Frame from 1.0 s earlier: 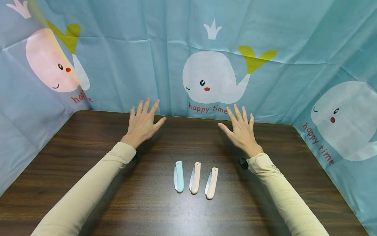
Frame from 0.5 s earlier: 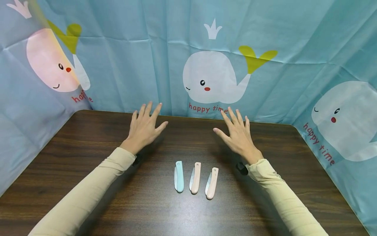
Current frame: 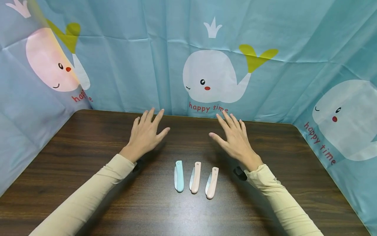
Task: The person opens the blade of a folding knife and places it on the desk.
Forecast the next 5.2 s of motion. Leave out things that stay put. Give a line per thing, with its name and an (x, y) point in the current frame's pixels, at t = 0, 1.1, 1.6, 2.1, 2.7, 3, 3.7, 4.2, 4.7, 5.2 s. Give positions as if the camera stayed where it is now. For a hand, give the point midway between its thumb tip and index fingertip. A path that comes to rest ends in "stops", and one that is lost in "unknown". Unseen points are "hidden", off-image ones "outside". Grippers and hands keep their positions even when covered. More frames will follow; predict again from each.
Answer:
left hand: (162, 119) (168, 131) (172, 137) (180, 146) (190, 159) (196, 164) (208, 182) (208, 193) (206, 198) (206, 197)

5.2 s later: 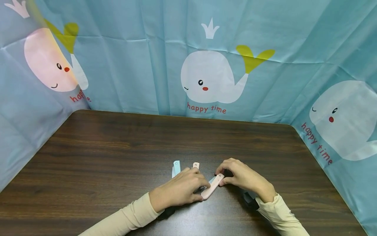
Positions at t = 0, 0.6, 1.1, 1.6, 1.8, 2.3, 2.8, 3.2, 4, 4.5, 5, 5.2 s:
pink folding knife: (213, 187) (214, 173) (215, 167) (212, 164) (212, 163) (212, 160) (211, 157) (209, 158) (209, 165) (210, 168) stops
left hand: (203, 196) (205, 181) (203, 173) (201, 168) (200, 167) (199, 161) (197, 160) (196, 159) (200, 168) stops
right hand: (214, 182) (218, 170) (219, 165) (218, 164) (218, 163) (218, 162) (218, 159) (214, 163) (209, 166) (208, 167) (210, 164) (210, 163)

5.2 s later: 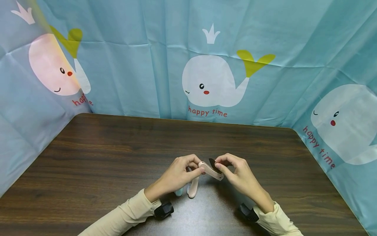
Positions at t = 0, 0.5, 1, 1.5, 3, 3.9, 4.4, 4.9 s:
pink folding knife: (212, 172) (211, 173) (210, 173) (209, 169) (206, 166) (205, 160) (206, 157) (205, 151)
left hand: (200, 171) (202, 171) (202, 173) (199, 169) (197, 165) (192, 156) (190, 153) (187, 148)
right hand: (211, 166) (209, 168) (209, 169) (217, 163) (223, 159) (228, 155) stops

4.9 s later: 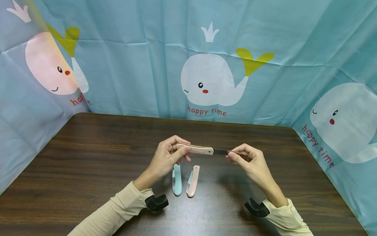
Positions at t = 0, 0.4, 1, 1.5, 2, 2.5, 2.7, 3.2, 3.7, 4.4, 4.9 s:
pink folding knife: (204, 150) (203, 151) (204, 151) (201, 147) (196, 141) (193, 141) stops
left hand: (186, 147) (186, 148) (183, 150) (177, 148) (175, 140) (172, 144) (171, 144) (171, 143) (171, 142) (176, 148) (181, 158)
right hand: (227, 155) (226, 154) (227, 153) (222, 147) (216, 139) (211, 135) (210, 135) (213, 134) (211, 136) (204, 151) (199, 162)

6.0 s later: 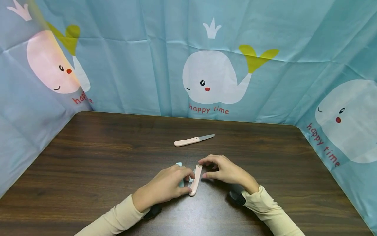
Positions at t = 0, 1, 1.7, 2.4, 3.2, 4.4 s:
pink folding knife: (196, 180) (197, 183) (200, 173) (201, 162) (197, 159) (198, 168)
left hand: (189, 188) (188, 194) (190, 181) (187, 166) (185, 161) (188, 170)
right hand: (196, 171) (200, 174) (205, 167) (208, 159) (204, 163) (196, 166)

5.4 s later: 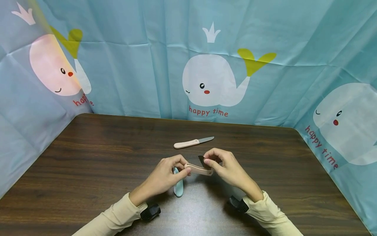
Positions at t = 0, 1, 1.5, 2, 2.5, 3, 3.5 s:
pink folding knife: (200, 170) (197, 173) (195, 168) (195, 161) (195, 156) stops
left hand: (187, 171) (188, 173) (183, 166) (179, 160) (176, 156) (175, 153) (177, 157)
right hand: (200, 162) (199, 164) (207, 159) (213, 154) (216, 156) (216, 157) (218, 152)

